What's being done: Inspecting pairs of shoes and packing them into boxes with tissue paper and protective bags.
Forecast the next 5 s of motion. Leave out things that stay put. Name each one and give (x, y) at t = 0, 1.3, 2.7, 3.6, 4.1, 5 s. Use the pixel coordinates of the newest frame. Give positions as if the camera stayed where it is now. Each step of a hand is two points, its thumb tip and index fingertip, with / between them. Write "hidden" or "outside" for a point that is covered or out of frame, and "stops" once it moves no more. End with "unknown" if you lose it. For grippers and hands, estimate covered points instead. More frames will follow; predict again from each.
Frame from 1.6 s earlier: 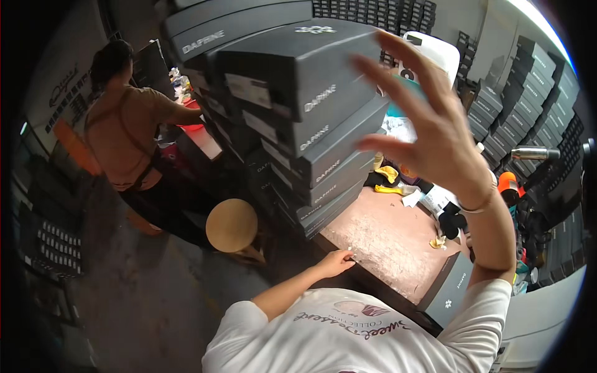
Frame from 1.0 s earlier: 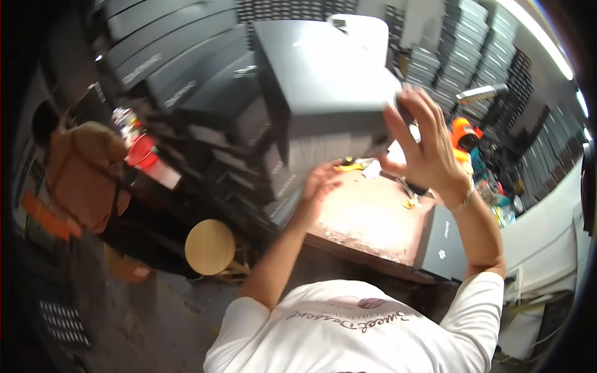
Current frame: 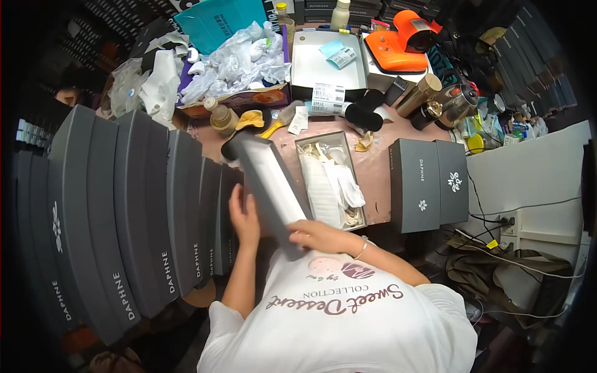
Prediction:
cream heeled sandal: (338, 173) (338, 173) (342, 126) (351, 115) (372, 127) (295, 181)
white protective shoe bag: (347, 188) (347, 188) (344, 159) (308, 161) (275, 178) (250, 185)
white tissue paper sheet: (320, 191) (289, 178) (278, 165) stops
left hand: (249, 197)/(238, 186) (277, 200)/(280, 198) (283, 185)/(269, 162) (274, 184)/(278, 172) (235, 201)/(234, 190) (283, 183)/(305, 182)
right hand: (294, 239)/(292, 226) (350, 169)/(350, 159) (345, 135)/(337, 139) (369, 112)/(365, 108) (384, 122)/(380, 121) (317, 212)/(309, 188)

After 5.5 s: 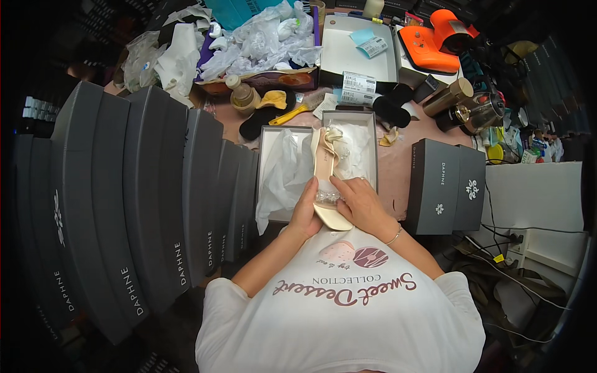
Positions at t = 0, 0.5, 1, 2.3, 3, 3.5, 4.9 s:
cream heeled sandal: (326, 179) (332, 183) (334, 181) (339, 165) (300, 166) (280, 177) (280, 177)
cream heeled sandal: (360, 182) (360, 182) (360, 182) (360, 182) (360, 182) (354, 162) (304, 215)
left hand: (314, 178)/(327, 175) (320, 182)/(332, 177) (316, 181)/(333, 180) (314, 173)/(322, 159) (298, 181)/(296, 172) (303, 167)/(315, 171) (276, 214)/(312, 189)
right hand: (341, 204)/(336, 183) (329, 215)/(331, 196) (324, 214)/(324, 190) (353, 161)/(345, 157) (362, 149)/(364, 145) (356, 192)/(359, 188) (375, 227)/(368, 198)

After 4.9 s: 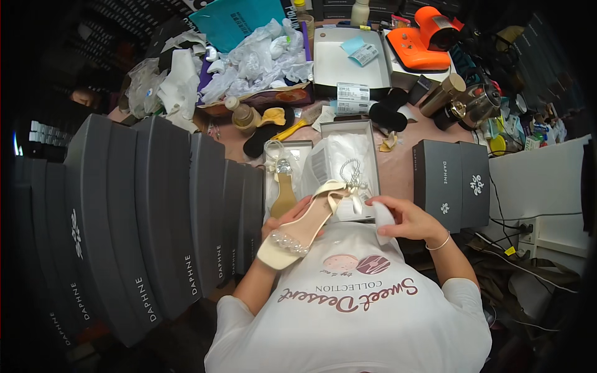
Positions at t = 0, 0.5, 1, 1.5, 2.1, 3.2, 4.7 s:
cream heeled sandal: (303, 224) (338, 199) (338, 199) (336, 199) (342, 201) (329, 217) (323, 232)
translucent white strap protector: (383, 219) (336, 195) (334, 206) (331, 213) (341, 222) hidden hidden
yellowish cleaning pad: (388, 142) (388, 142) (388, 142) (388, 142) (388, 142) (388, 142) (315, 189)
left hand: (281, 225)/(315, 199) (324, 183)/(334, 169) (325, 191)/(335, 175) (326, 188)/(341, 181) (336, 199)/(341, 183) (317, 169)/(351, 177) (300, 201)/(322, 193)
right hand: (377, 232)/(369, 204) (342, 200)/(348, 183) (351, 201)/(347, 195) (347, 225)/(337, 203) (351, 234)/(342, 220) (331, 188)/(314, 194) (316, 218)/(321, 214)

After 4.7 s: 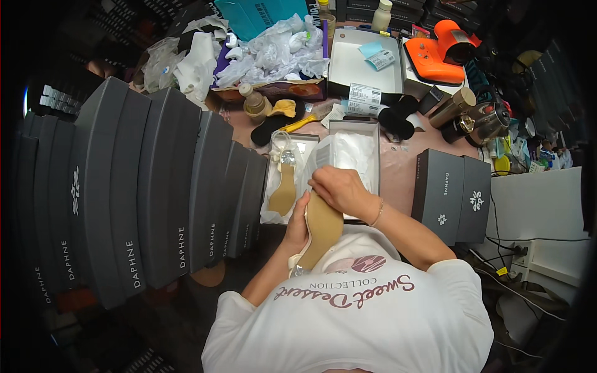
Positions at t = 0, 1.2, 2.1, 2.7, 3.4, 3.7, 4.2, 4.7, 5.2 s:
cream heeled sandal: (319, 228) (300, 208) (285, 207) (286, 208) (288, 194) (316, 197) (315, 196) (317, 197) (321, 195)
yellowish cleaning pad: (315, 181) (328, 150) (256, 96) (285, 75) (314, 203) (318, 206) (318, 211) (318, 216) hidden
left hand: (300, 194)/(322, 190) (287, 185)/(311, 178) (279, 195)/(301, 186) (282, 193)/(300, 184) (282, 173)/(305, 166) (304, 175)/(325, 172) (292, 173)/(319, 169) (295, 177)/(322, 170) (294, 169)/(327, 170)
right hand: (313, 212)/(318, 208) (332, 143)/(327, 143) (256, 104)/(246, 93) (273, 82)/(272, 66) (318, 214)/(317, 210) (320, 215)/(323, 211) (300, 198)/(303, 195) (322, 205)/(328, 204) (302, 217)/(305, 213)

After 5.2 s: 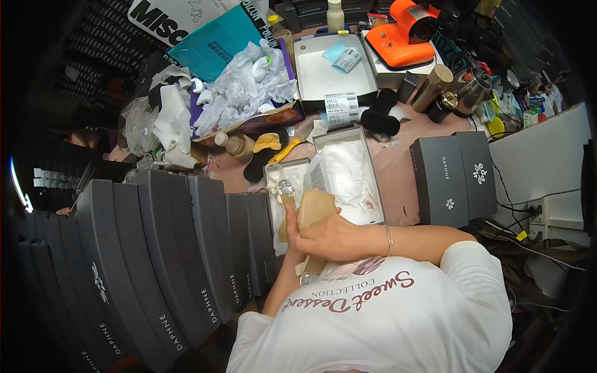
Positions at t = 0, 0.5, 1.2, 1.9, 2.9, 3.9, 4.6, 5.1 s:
cream heeled sandal: (287, 204) (287, 204) (287, 204) (291, 213) (311, 230) (319, 238) stops
cream heeled sandal: (315, 231) (310, 232) (310, 224) (341, 174) stops
yellowish cleaning pad: hidden hidden (316, 238) hidden (347, 231) hidden hidden hidden
left hand: (287, 202)/(320, 193) (279, 203)/(313, 192) (279, 197)/(303, 188) (293, 209)/(282, 206) (297, 218)/(316, 204) (305, 221)/(324, 215) stops
right hand: (307, 246)/(309, 242) (314, 177)/(314, 173) (331, 247)/(318, 243) (360, 191)/(356, 188) (330, 221)/(333, 216) (325, 255)/(328, 248) (308, 234)/(312, 228) (322, 235)/(330, 230)

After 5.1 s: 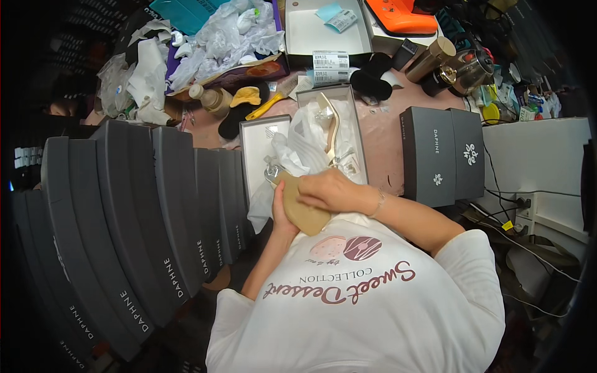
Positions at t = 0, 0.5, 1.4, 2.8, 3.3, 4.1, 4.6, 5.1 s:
cream heeled sandal: (298, 198) (292, 192) (282, 176) (283, 183) (287, 174) (293, 177) (289, 181) (284, 187)
yellowish cleaning pad: hidden hidden hidden hidden (409, 218) (424, 242) (397, 232) hidden
small white scrap: hidden hidden (327, 239) hidden (393, 204) (423, 228) hidden hidden
left hand: (281, 181)/(304, 176) (275, 173)/(299, 168) (263, 152)/(290, 151) (263, 159)/(290, 158) (271, 148)/(297, 151) (282, 148)/(306, 154) (281, 149)/(303, 157) (285, 155)/(295, 156)
right hand: (302, 199)/(311, 194) (304, 219)/(311, 210) (339, 238)/(333, 234) (337, 203)/(334, 198) (399, 204)/(402, 203) (426, 231)/(425, 229) (400, 219)/(402, 222) (376, 232)/(379, 234)

